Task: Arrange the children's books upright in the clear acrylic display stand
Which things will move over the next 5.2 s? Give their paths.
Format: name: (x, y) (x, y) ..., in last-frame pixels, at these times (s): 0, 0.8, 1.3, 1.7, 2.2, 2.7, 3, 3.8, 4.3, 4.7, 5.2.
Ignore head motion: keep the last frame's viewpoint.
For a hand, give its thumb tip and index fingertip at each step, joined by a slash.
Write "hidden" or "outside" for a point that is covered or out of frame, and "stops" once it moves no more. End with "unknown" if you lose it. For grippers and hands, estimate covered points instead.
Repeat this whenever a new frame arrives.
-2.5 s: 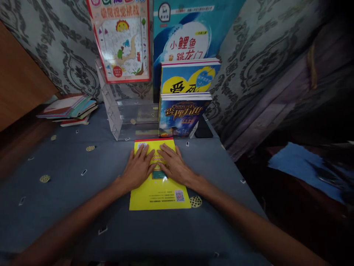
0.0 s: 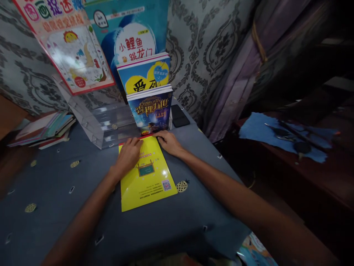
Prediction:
yellow math workbook: (145, 171) (145, 171) (145, 171) (145, 171) (145, 171) (145, 171) (143, 168) (144, 182) (144, 169) stops
left hand: (139, 147)/(143, 144) (153, 149)/(157, 143) (153, 154)/(160, 151) (158, 162)/(164, 157) (161, 171)/(169, 168) (164, 185)/(172, 180) (163, 187)/(172, 182) (165, 178)/(165, 163) (154, 158)/(154, 153) (156, 158)/(154, 145) (159, 157)/(167, 147)
right hand: (158, 138)/(150, 137) (160, 137)/(151, 134) (159, 139)/(151, 135) (157, 142)/(150, 136) (156, 142)/(149, 137) (155, 148)/(151, 141) (158, 154)/(153, 146) (145, 149)/(138, 148) (132, 149)/(128, 146) (153, 153)/(147, 143) (163, 138)/(156, 135)

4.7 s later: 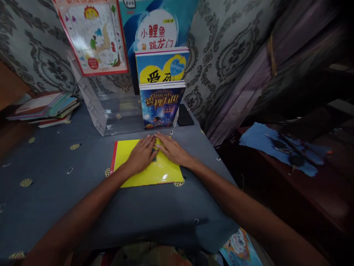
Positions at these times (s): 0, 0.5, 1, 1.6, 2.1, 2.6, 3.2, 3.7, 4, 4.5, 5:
yellow math workbook: (145, 160) (146, 160) (146, 160) (146, 160) (146, 160) (145, 160) (146, 158) (141, 153) (138, 146) (143, 161) (145, 163)
left hand: (157, 150)/(157, 139) (161, 150)/(169, 142) (173, 159)/(177, 152) (177, 187)/(184, 181) (174, 184)/(183, 179) (170, 185)/(170, 171) (155, 179)/(159, 174) (138, 160)/(145, 160) (118, 139)/(124, 146) (121, 139)/(118, 144) (126, 143)/(128, 141)
right hand: (156, 145)/(151, 135) (168, 132)/(160, 129) (168, 133)/(160, 130) (166, 136)/(160, 132) (162, 146)/(157, 138) (169, 159)/(162, 150) (174, 178)/(168, 165) (170, 151)/(170, 138) (158, 147)/(155, 134) (161, 148)/(165, 151) (158, 152)/(162, 152)

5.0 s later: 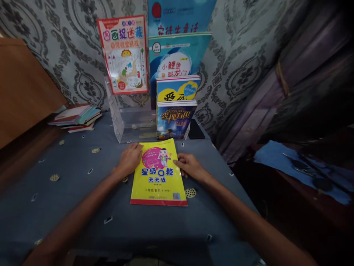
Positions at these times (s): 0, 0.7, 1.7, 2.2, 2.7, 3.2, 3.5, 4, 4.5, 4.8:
yellow math workbook: (158, 171) (159, 172) (159, 172) (159, 172) (159, 172) (150, 173) stops
left hand: (141, 151)/(143, 149) (142, 153)/(146, 146) (144, 150)/(146, 145) (171, 161)/(174, 155) (181, 207)/(186, 190) (177, 186)/(169, 186) (174, 167)/(166, 164) (171, 163)/(165, 166) stops
right hand: (170, 162)/(174, 163) (142, 157)/(140, 145) (173, 147)/(166, 143) (174, 147)/(166, 142) (173, 148)/(166, 143) (175, 146)/(169, 143) (178, 142)/(172, 141) (179, 140)/(173, 140) (184, 138)/(176, 139) (180, 140)/(175, 145)

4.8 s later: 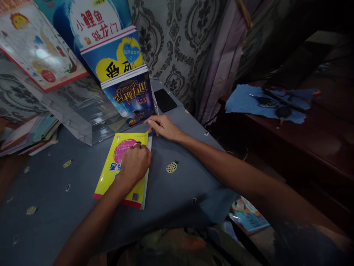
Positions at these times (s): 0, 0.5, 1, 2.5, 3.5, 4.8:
yellow math workbook: (127, 167) (128, 168) (128, 158) stops
left hand: (146, 148)/(143, 153) (141, 187)/(144, 162) (143, 197)/(145, 170) (148, 179)/(152, 174) (150, 178)/(153, 173) (149, 161)/(145, 145)
right hand: (146, 121)/(145, 128) (145, 129)/(156, 135) (147, 132)/(150, 136) (149, 167)/(142, 151) (155, 181)/(140, 150) (150, 166)/(140, 145)

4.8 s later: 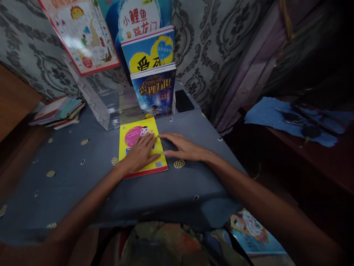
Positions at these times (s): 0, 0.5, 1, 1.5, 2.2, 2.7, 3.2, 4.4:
yellow math workbook: (141, 147) (141, 147) (141, 147) (143, 149) (124, 153) (131, 147) (137, 145) (111, 131)
left hand: (159, 154)/(158, 139) (161, 168)/(158, 151) (128, 138)/(126, 131) unknown
right hand: (161, 157)/(154, 137) (152, 151)/(150, 137) (146, 136)/(148, 125) (144, 135)/(147, 125) (136, 115)/(138, 129) (144, 117)/(139, 130) (150, 125)/(144, 132) (138, 126)/(139, 126)

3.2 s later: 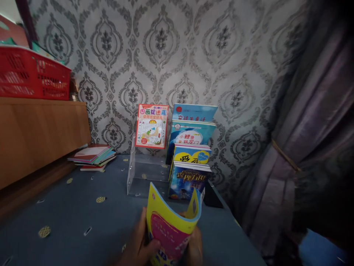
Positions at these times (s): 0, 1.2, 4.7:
yellow math workbook: (168, 242) (156, 215) (153, 116)
left hand: (152, 240)/(148, 207) (141, 204)/(140, 194) (143, 113)/(142, 112)
right hand: (186, 219)/(173, 220) (179, 218)/(174, 214) (170, 95)/(170, 88)

